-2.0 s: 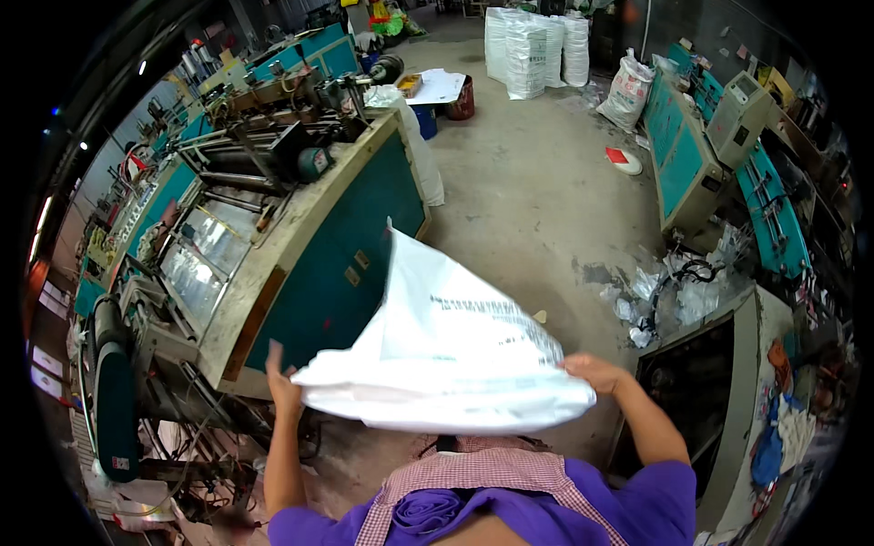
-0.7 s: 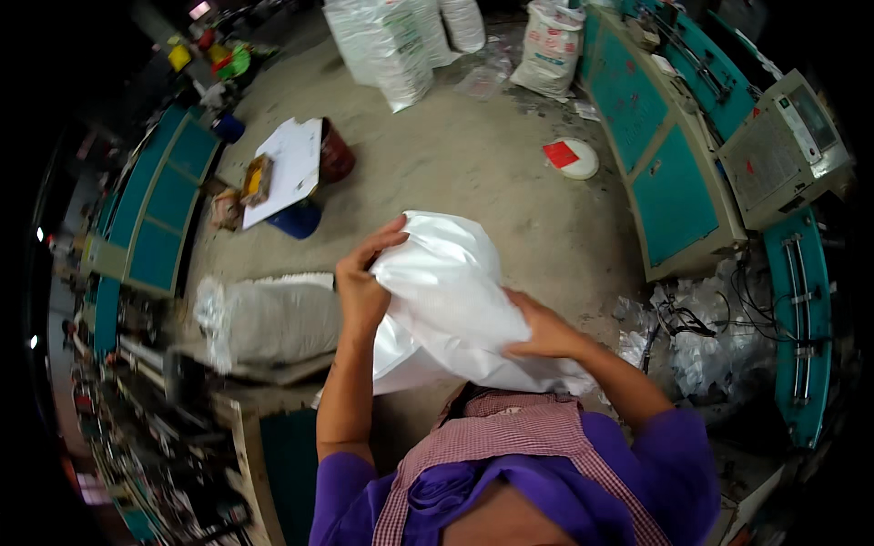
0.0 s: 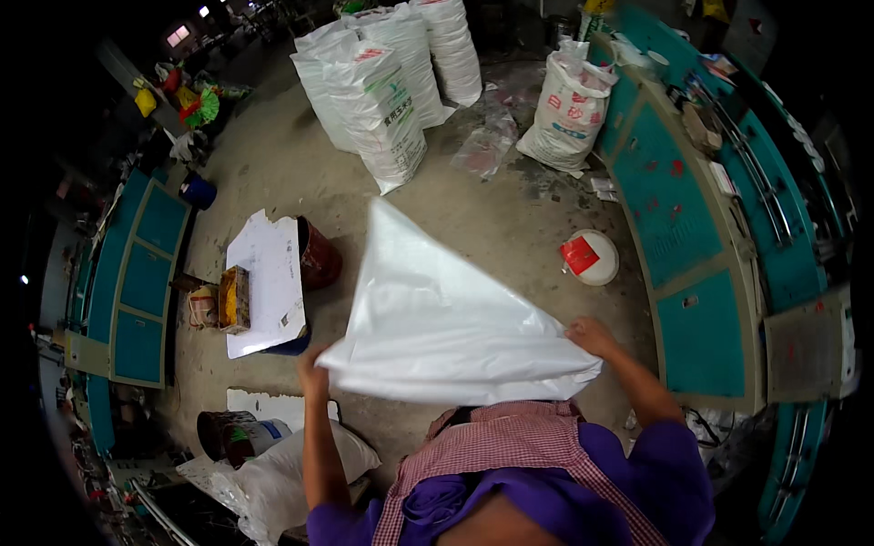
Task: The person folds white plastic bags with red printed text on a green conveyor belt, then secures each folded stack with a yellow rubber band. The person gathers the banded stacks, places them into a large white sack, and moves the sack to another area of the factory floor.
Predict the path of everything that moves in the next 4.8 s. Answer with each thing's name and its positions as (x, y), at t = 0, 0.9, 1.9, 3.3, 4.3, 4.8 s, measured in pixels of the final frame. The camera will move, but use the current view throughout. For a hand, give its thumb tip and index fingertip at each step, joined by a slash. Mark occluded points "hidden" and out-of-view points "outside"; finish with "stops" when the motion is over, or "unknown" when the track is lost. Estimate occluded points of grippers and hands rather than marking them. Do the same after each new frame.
large white woven sack: (440, 328) (441, 101) (490, 22) outside (668, 24) (693, 46)
left hand: (322, 370)/(325, 351) (352, 134)/(356, 125) (442, 21)/(446, 17) outside (660, 21)/(664, 20) (688, 44)/(696, 48)
right hand: (557, 337)/(560, 320) (523, 120)/(524, 123) (546, 41)/(548, 47) (594, 4)/(598, 2) (684, 28)/(688, 31) (709, 49)/(713, 52)

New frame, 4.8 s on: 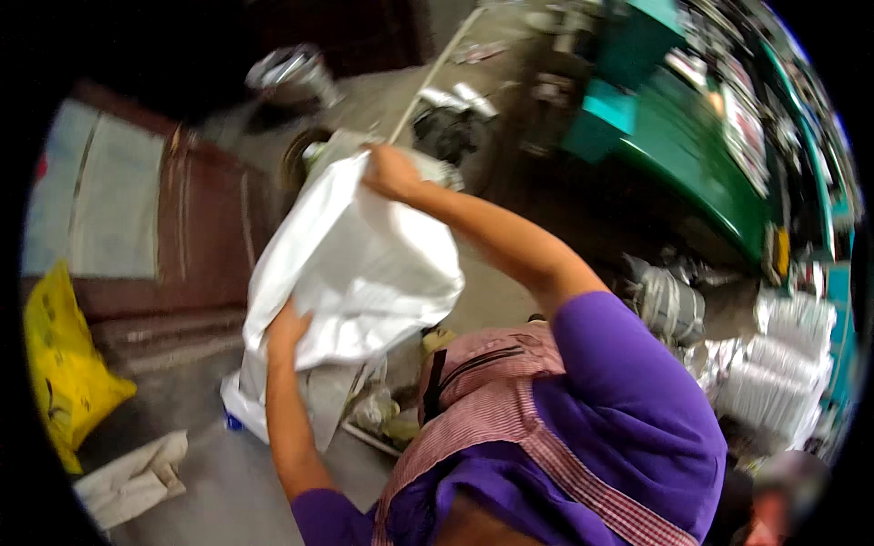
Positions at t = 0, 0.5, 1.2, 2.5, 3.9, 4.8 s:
large white woven sack: (355, 270) (330, 253) (346, 232) (618, 123) stops
stack of white plastic bags with red print: (744, 136) (744, 136) (744, 136) (744, 136) (745, 132) (749, 154)
left hand: (310, 314)/(289, 283) (309, 257)/(307, 249) (342, 314)/(354, 296) (633, 195)/(641, 185) (728, 174)/(718, 177) (732, 157)/(722, 152)
right hand: (360, 178)/(357, 157) (406, 297)/(405, 292) (337, 201)/(346, 213) (715, 232)/(735, 204) (753, 137)/(751, 130) (748, 190)/(742, 181)

